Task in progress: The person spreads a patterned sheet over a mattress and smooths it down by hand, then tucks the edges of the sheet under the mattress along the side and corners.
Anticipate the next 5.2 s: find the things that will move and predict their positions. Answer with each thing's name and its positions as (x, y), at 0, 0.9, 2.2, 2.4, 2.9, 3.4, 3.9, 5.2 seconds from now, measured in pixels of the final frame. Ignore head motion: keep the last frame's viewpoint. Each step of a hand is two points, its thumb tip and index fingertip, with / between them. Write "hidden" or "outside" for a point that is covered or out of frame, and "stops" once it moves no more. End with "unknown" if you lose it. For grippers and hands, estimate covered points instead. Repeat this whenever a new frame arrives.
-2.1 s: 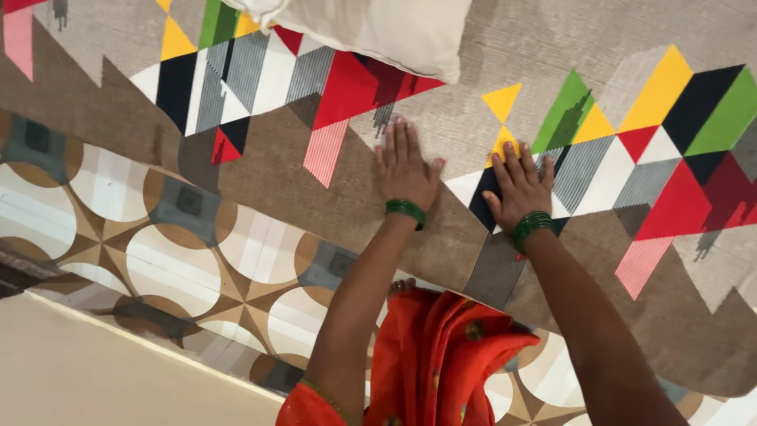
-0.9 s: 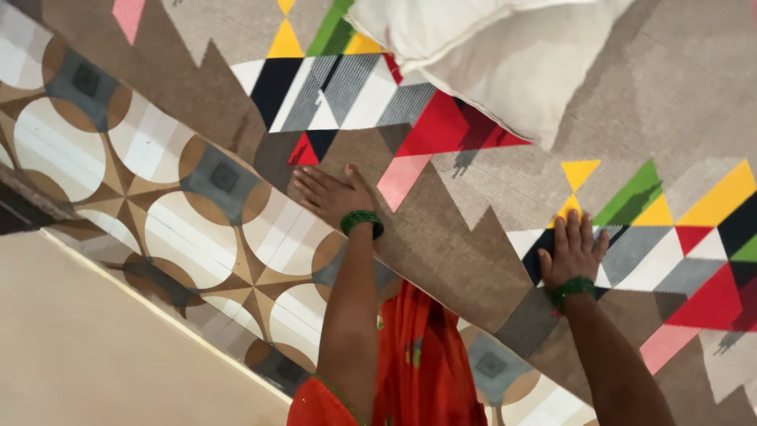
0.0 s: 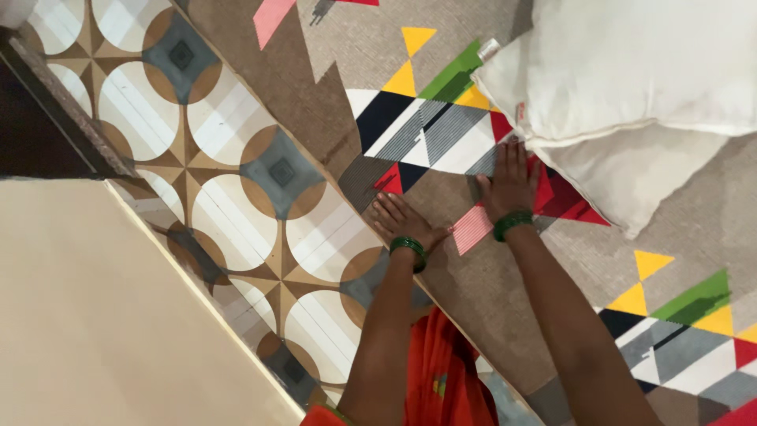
geometric patterned bedsheet: (473, 178) (440, 104) (412, 80) (415, 69) (384, 55) (367, 25) outside outside
left hand: (454, 228)/(387, 193) (452, 227)/(391, 196) (442, 215)/(393, 189) (450, 226)/(402, 204) (417, 219)/(385, 193) (321, 33)/(296, 7) (229, 13)/(193, 21) (241, 20)/(205, 11)
right hand: (477, 179)/(501, 147) (417, 105)/(441, 70) (298, 115)/(296, 83) (301, 109)/(293, 77) (334, 43)/(354, 5) (341, 46)/(362, 9) (346, 48)/(366, 13) (306, 10)/outside

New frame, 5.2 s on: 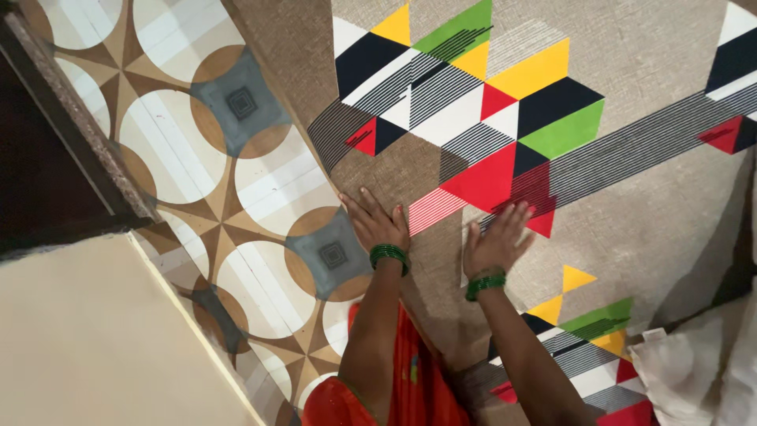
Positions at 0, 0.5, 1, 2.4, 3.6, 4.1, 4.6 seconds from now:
geometric patterned bedsheet: (544, 166) (538, 169) (488, 160) (461, 135) (478, 174) (475, 197) (485, 193)
left hand: (397, 204)/(359, 188) (360, 209)/(336, 199) (344, 199)/(349, 194) (326, 204)/(327, 207) (328, 204)/(322, 198) (333, 192)/(340, 183) (341, 171)/(347, 158)
right hand: (474, 222)/(516, 205) (465, 209)/(505, 191) (354, 187)/(374, 153) (334, 181)/(350, 148) (341, 248)/(351, 212) (319, 239)/(348, 195) (319, 234)/(341, 189)

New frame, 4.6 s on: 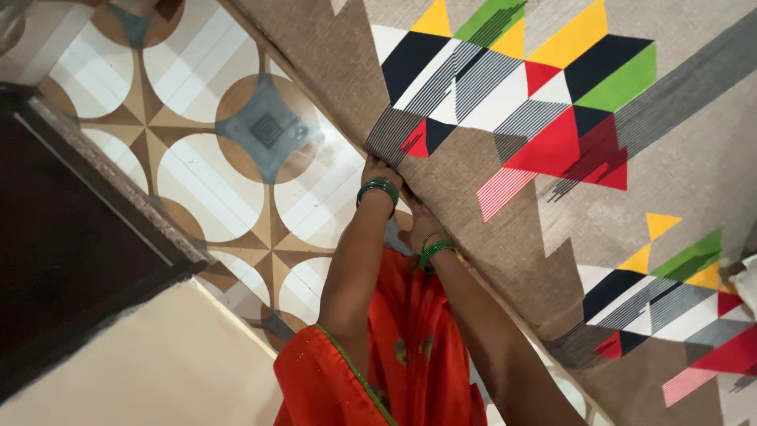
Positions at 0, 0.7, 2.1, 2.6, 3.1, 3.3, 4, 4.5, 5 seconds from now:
geometric patterned bedsheet: (556, 160) (566, 171) (521, 146) (512, 115) (515, 81) (513, 86) (453, 67) (439, 48) (427, 27)
left hand: (398, 172)/(398, 158) (396, 189)/(402, 177) (360, 158)/(368, 141) (357, 148)/(370, 133) (358, 143)/(371, 135) (357, 142)/(370, 136) (316, 76)/(348, 43) (327, 73)/(351, 50) (272, 25)/outside
right hand: (400, 236)/(410, 188) (423, 262)/(451, 234) (409, 242)/(437, 238) (356, 182)/(368, 141) (355, 177)/(369, 138) (354, 174)/(367, 138) (325, 104)/(350, 55) (350, 95)/(360, 67) (350, 94)/(358, 67)

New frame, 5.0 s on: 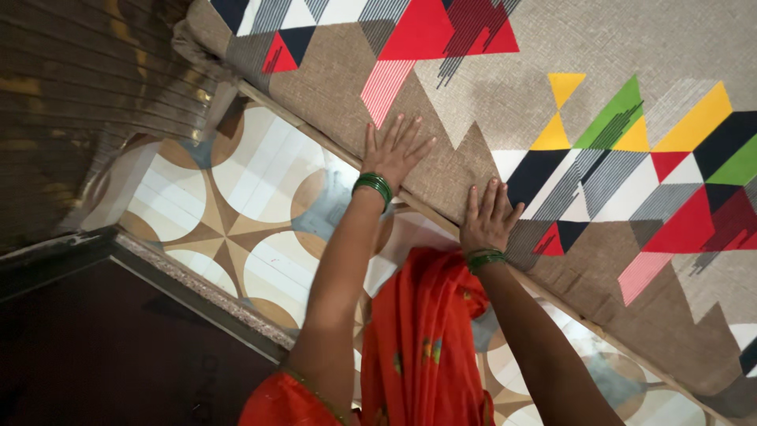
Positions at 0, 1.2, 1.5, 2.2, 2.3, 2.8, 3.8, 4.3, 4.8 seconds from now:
geometric patterned bedsheet: (556, 154) (539, 98) (526, 98) (486, 94) (487, 84) (517, 59) (465, 29) (412, 24) (436, 23)
left hand: (394, 174)/(435, 138) (403, 163)/(429, 142) (402, 168)/(429, 140) (307, 99)/(351, 68) (310, 89)/(353, 68) (310, 86)/(352, 69) (329, 101)/(352, 76) (230, 64)/(247, 19) (229, 38)/(266, 20)
right hand: (471, 212)/(475, 187) (421, 178)/(433, 145) (404, 188)/(433, 146) (408, 191)/(433, 147) (407, 190)/(431, 148) (387, 185)/(419, 132) (320, 132)/(355, 83) (320, 129)/(354, 81) (318, 127)/(349, 77)

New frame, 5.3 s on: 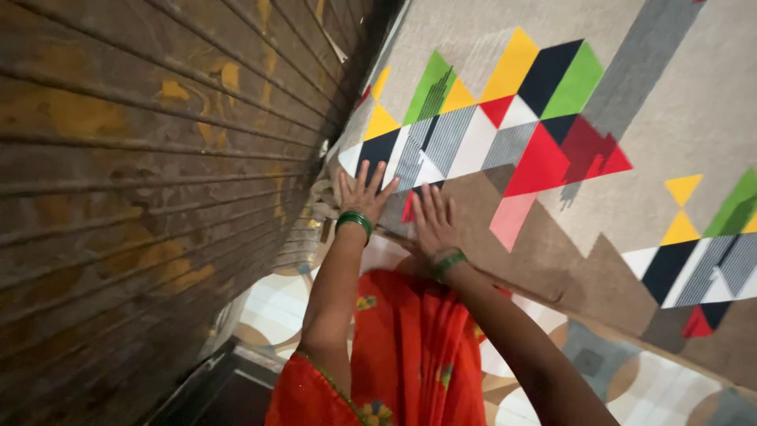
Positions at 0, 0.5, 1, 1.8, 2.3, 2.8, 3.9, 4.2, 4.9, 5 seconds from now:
geometric patterned bedsheet: (568, 166) (523, 164) (519, 162) (518, 163) (524, 171) (518, 167) (538, 141) (554, 125) (562, 103) (570, 96)
left hand: (375, 201)/(396, 181) (361, 232)/(391, 193) (346, 219)/(382, 198) (343, 174)/(343, 168) (333, 162)/(342, 169) (316, 181)/(339, 185) (403, 121)/(361, 94) (398, 124)/(360, 96) stops
right hand: (401, 242)/(419, 196) (395, 225)/(401, 188) (394, 225)/(401, 190) (388, 231)/(400, 193) (386, 234)/(403, 191) (386, 235)/(405, 193) (384, 234)/(403, 189) (405, 158)/(426, 114) (391, 81)/(397, 44) (426, 65)/(445, 29)

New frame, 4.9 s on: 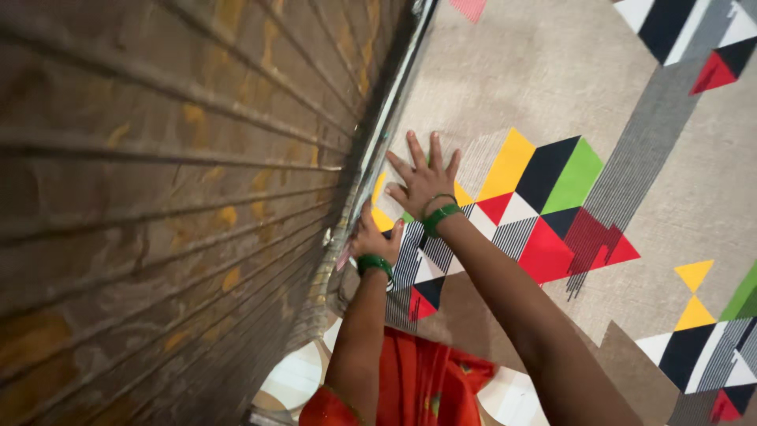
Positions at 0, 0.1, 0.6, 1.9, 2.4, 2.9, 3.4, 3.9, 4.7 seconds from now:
geometric patterned bedsheet: (568, 207) (575, 200) (594, 161) (703, 57) outside outside outside outside outside
left hand: (402, 221)/(363, 197) (401, 222)/(363, 197) (401, 222)/(365, 199) outside (471, 7)/outside (469, 12)/outside (469, 18)/outside (464, 24)/outside (467, 14)/outside
right hand: (392, 185)/(396, 148) (426, 167)/(443, 130) (517, 133)/(562, 109) (517, 142)/(555, 123) (552, 80)/(596, 57) outside outside outside outside

